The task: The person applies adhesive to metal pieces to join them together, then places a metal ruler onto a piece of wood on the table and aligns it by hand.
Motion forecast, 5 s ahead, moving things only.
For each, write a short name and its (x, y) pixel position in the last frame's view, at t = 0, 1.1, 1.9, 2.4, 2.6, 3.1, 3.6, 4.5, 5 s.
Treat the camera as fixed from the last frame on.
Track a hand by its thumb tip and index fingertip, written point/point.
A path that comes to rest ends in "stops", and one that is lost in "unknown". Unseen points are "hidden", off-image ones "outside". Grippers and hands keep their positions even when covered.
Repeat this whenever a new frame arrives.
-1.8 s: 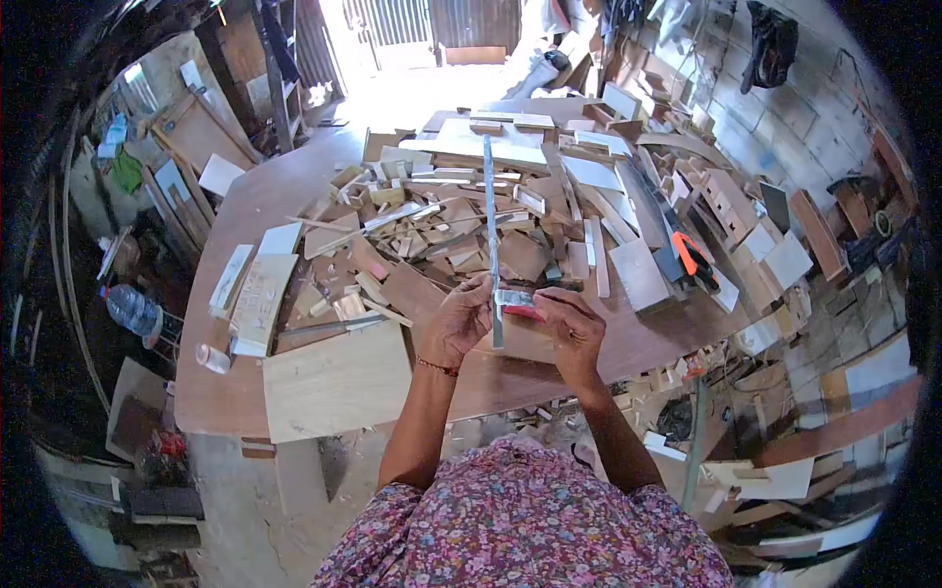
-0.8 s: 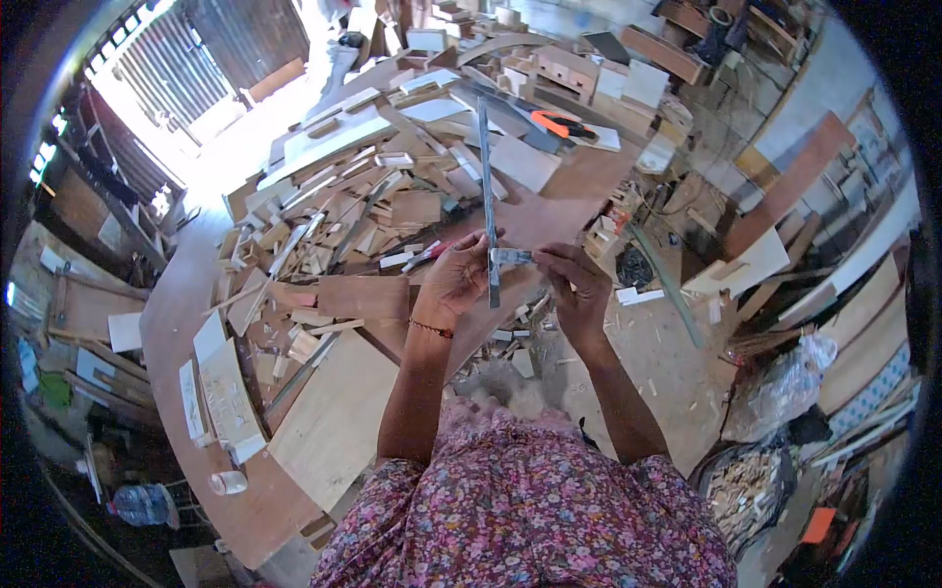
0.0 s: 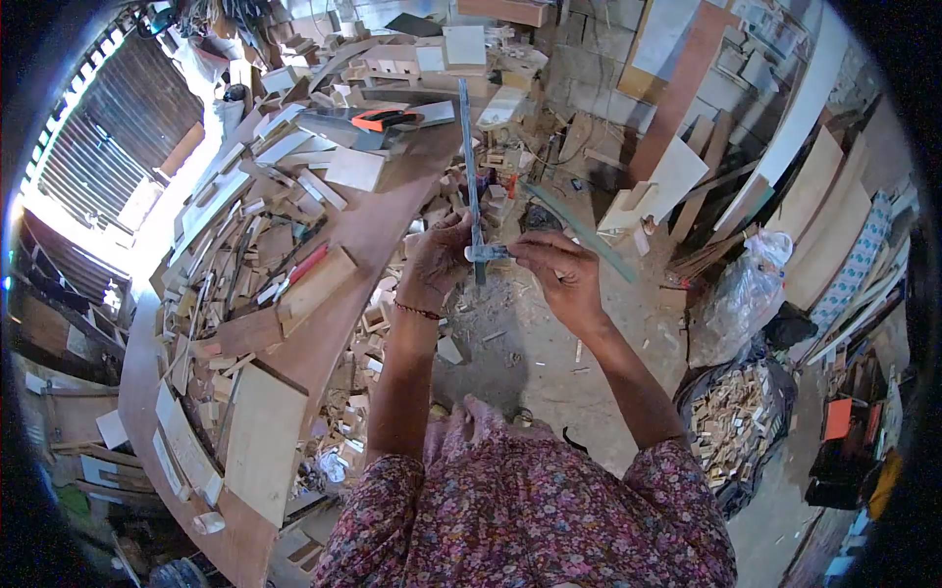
long thin gray metal strip (ruler): (471, 176) (543, 168) (525, 175) (513, 163) (506, 161) (424, 154) (344, 175) (286, 201) (348, 188)
small flat metal glue spreader: (489, 253) (563, 218) (544, 208) (542, 224) (533, 211) (449, 216) (361, 275) (295, 270) (353, 261)
left hand: (468, 212)/(484, 210) (541, 195)/(550, 194) (526, 200)/(533, 200) (519, 194)/(525, 192) (508, 193)/(517, 188) (415, 199)/(432, 188) (336, 211)/(356, 202) (288, 232)/(297, 228) (347, 209)/(361, 204)
right hand: (531, 255)/(517, 242) (591, 223)/(584, 211) (570, 215)/(562, 205) (570, 233)/(561, 222) (562, 223)/(555, 213) (485, 221)/(477, 213) (393, 279)/(384, 272) (327, 272)/(317, 266) (392, 264)/(374, 257)

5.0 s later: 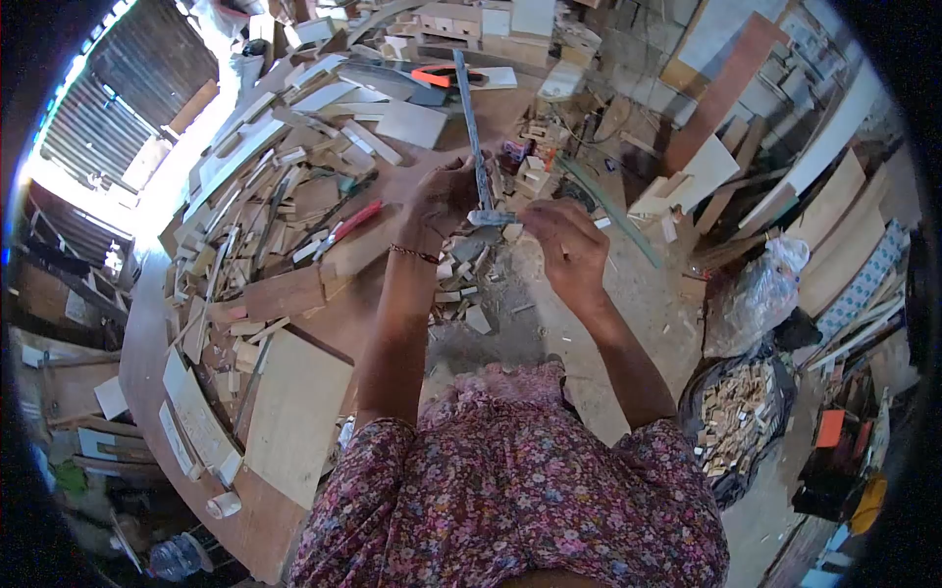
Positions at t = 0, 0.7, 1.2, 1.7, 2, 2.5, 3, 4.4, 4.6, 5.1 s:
long thin gray metal strip (ruler): (474, 135) (647, 123) (614, 130) (486, 148) (362, 169) (203, 288) (182, 344) (154, 345) stops
small flat metal glue spreader: (493, 218) (685, 176) (656, 214) (554, 204) (451, 261) (291, 317) (248, 387) (191, 338) stops
left hand: (470, 159)/(486, 156) (639, 134)/(648, 135) (616, 153)/(624, 151) (490, 180)/(497, 177) (380, 207)/(387, 198) (225, 318)/(235, 306) (199, 360)/(201, 342) (183, 355)/(183, 343) (186, 357)/(186, 345) (180, 355)/(180, 341)
right hand: (538, 226)/(526, 216) (709, 187)/(703, 178) (685, 209)/(682, 203) (595, 201)/(586, 198) (491, 239)/(476, 234) (307, 302)/(301, 303) (255, 368)/(249, 363) (199, 322)/(193, 320) (197, 322)/(191, 321) (192, 318)/(189, 319)

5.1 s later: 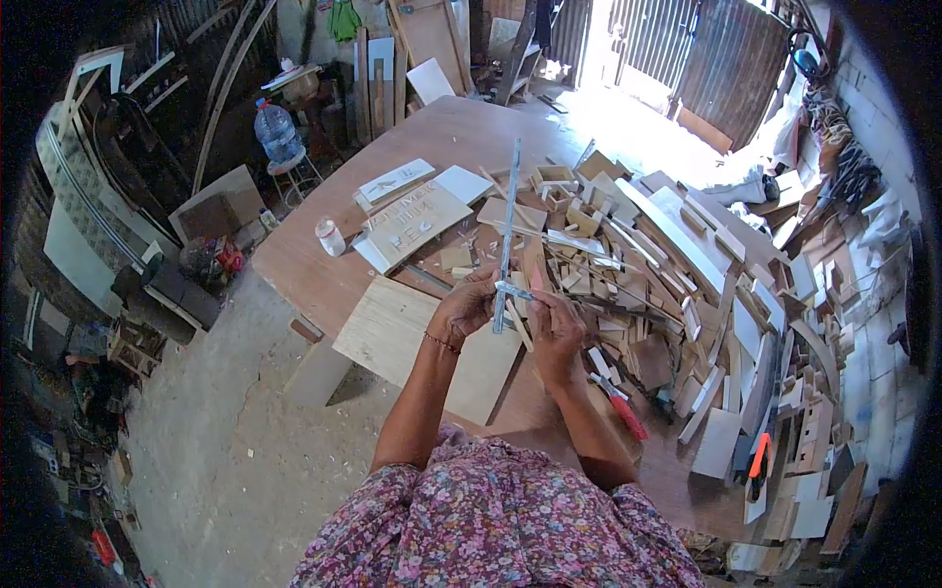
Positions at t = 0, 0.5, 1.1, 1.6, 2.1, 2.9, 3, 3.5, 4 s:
long thin gray metal strip (ruler): (509, 235) (515, 241) (500, 240) (506, 240) (509, 240) (497, 244) (497, 244) (481, 242) (495, 237)
small flat metal glue spreader: (514, 291) (514, 294) (492, 307) (500, 309) (501, 324) (494, 328) (511, 310) (500, 310) (480, 325)
right hand: (542, 302)/(539, 294) (542, 307)/(542, 302) (518, 318)/(519, 312) (524, 318)/(523, 312) (527, 332)/(526, 324) (508, 336)/(508, 335) (522, 324)/(522, 323) (509, 327)/(512, 323) (506, 330)/(509, 325)

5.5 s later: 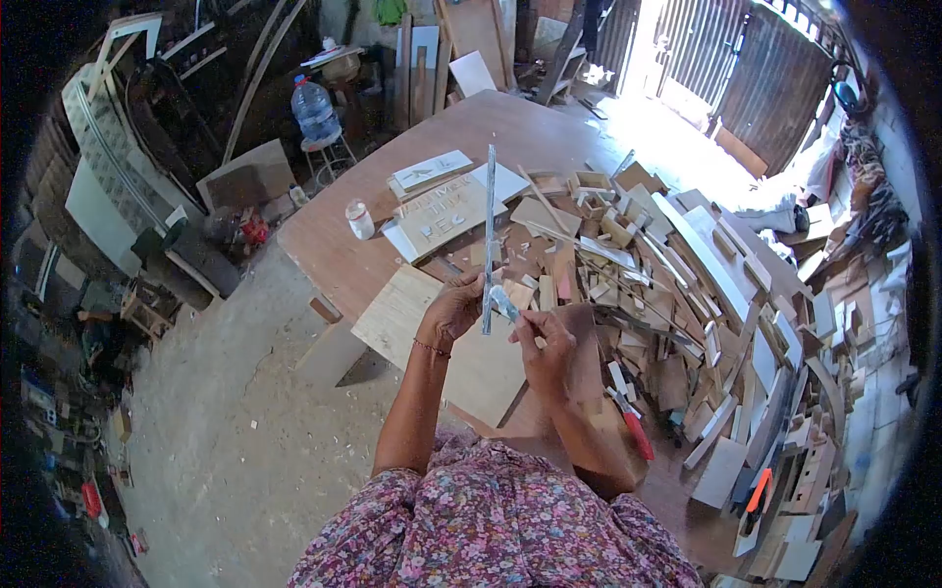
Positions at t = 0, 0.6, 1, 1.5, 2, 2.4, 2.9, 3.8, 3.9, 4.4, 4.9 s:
long thin gray metal strip (ruler): (489, 237) (413, 248) (344, 227) (287, 212) (284, 227) (300, 234) (282, 240) (266, 280) (279, 288) (319, 303) (345, 293)
small flat metal glue spreader: (503, 304) (424, 261) (378, 183) (321, 161) (342, 147) (354, 204) (345, 209) hidden hidden hidden hidden
left hand: (484, 276)/(497, 266) (406, 300)/(415, 279) (331, 287)/(351, 255) (271, 262)/(294, 238) (265, 272)/(288, 253) (282, 273)/(303, 255) (275, 272)/(289, 256) (283, 295)/(279, 283) (295, 302)/(289, 289) (339, 321)/(331, 307) (387, 307)/(364, 299)
right hand: (519, 321)/(521, 321) (443, 263)/(443, 262) (391, 185)/(394, 188) (331, 160)/(336, 169) (350, 150)/(353, 156) (359, 192)/(364, 191) (344, 202)/(352, 200) (291, 280)/(288, 262) (303, 290)/(298, 271) (367, 307)/(358, 291) (397, 338)/(399, 326)

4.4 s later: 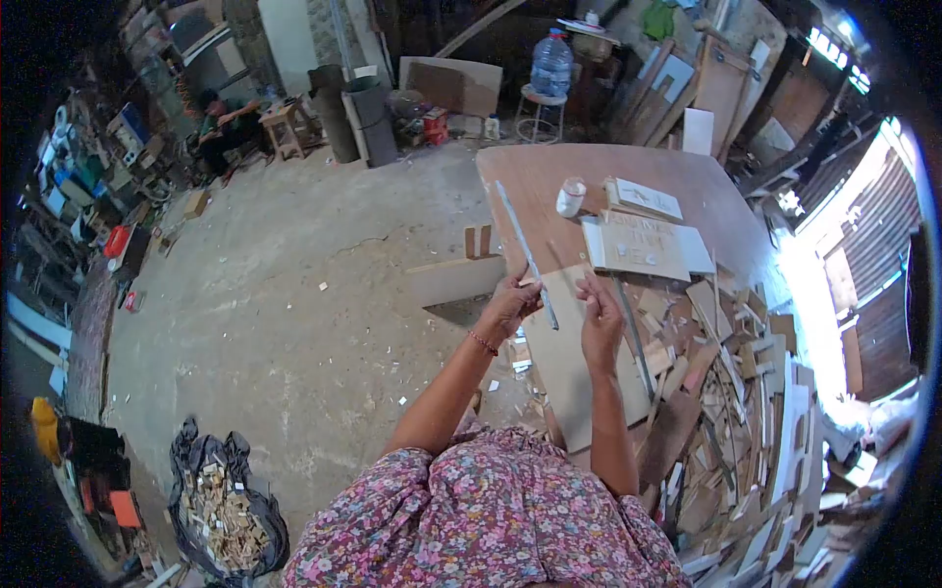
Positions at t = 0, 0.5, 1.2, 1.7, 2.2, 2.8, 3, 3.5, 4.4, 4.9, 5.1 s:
long thin gray metal strip (ruler): (527, 253) (565, 265) (641, 247) (653, 271) (638, 311) (622, 336) (616, 334) (621, 335) (609, 339) (605, 324) (606, 325)
left hand: (540, 284)/(531, 262) (589, 304)/(565, 277) (579, 311)/(583, 299) (574, 297)/(583, 289) (596, 289)/(601, 287) (598, 297)/(601, 297) (593, 296)/(598, 297) (593, 292)/(606, 294) (585, 303)/(596, 301) (569, 264)/(567, 263) (568, 265)/(566, 264)
right hand: (589, 297)/(589, 276) (588, 338)/(600, 330) (652, 317)/(658, 308) (682, 328)/(685, 315) (630, 310)/(637, 300) (613, 325)/(615, 322) (609, 323)/(609, 322) (610, 324)/(611, 316) (601, 334)/(602, 330) (599, 318)/(599, 313) (599, 318)/(599, 314)

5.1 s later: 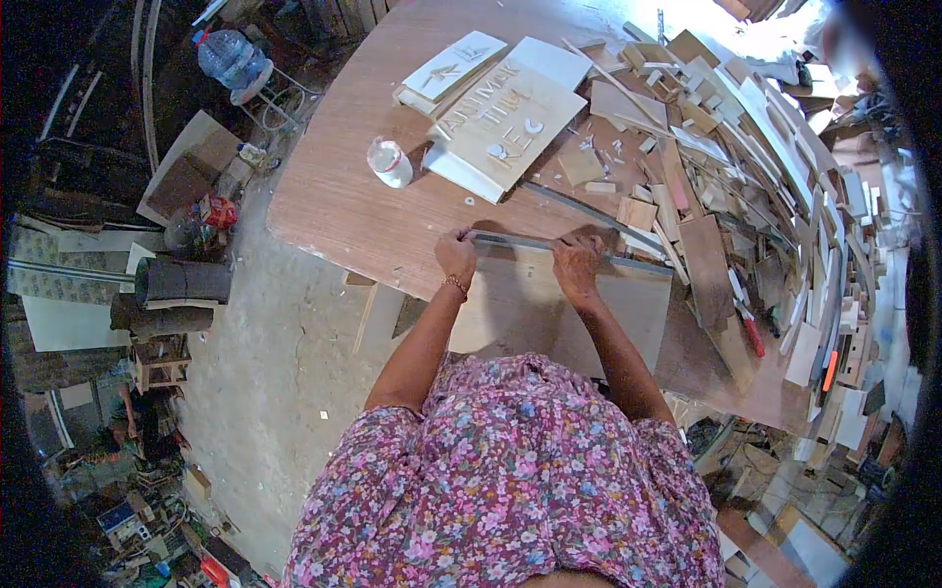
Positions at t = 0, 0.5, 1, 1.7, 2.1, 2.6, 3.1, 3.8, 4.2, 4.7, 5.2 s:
left hand: (471, 234)/(467, 232) (477, 226)/(469, 228) (475, 227)/(469, 230) (477, 226)/(468, 223) (480, 230)/(468, 225) (474, 229)/(468, 227) (476, 230)/(472, 224) (485, 228)/(486, 225) (484, 232)/(489, 225) (467, 231)/(466, 226) (474, 225)/(464, 223)
right hand: (559, 252)/(553, 247) (560, 248)/(553, 242) (562, 249)/(555, 241) (567, 251)/(563, 238) (569, 253)/(563, 238) (529, 241)/(523, 232) stops

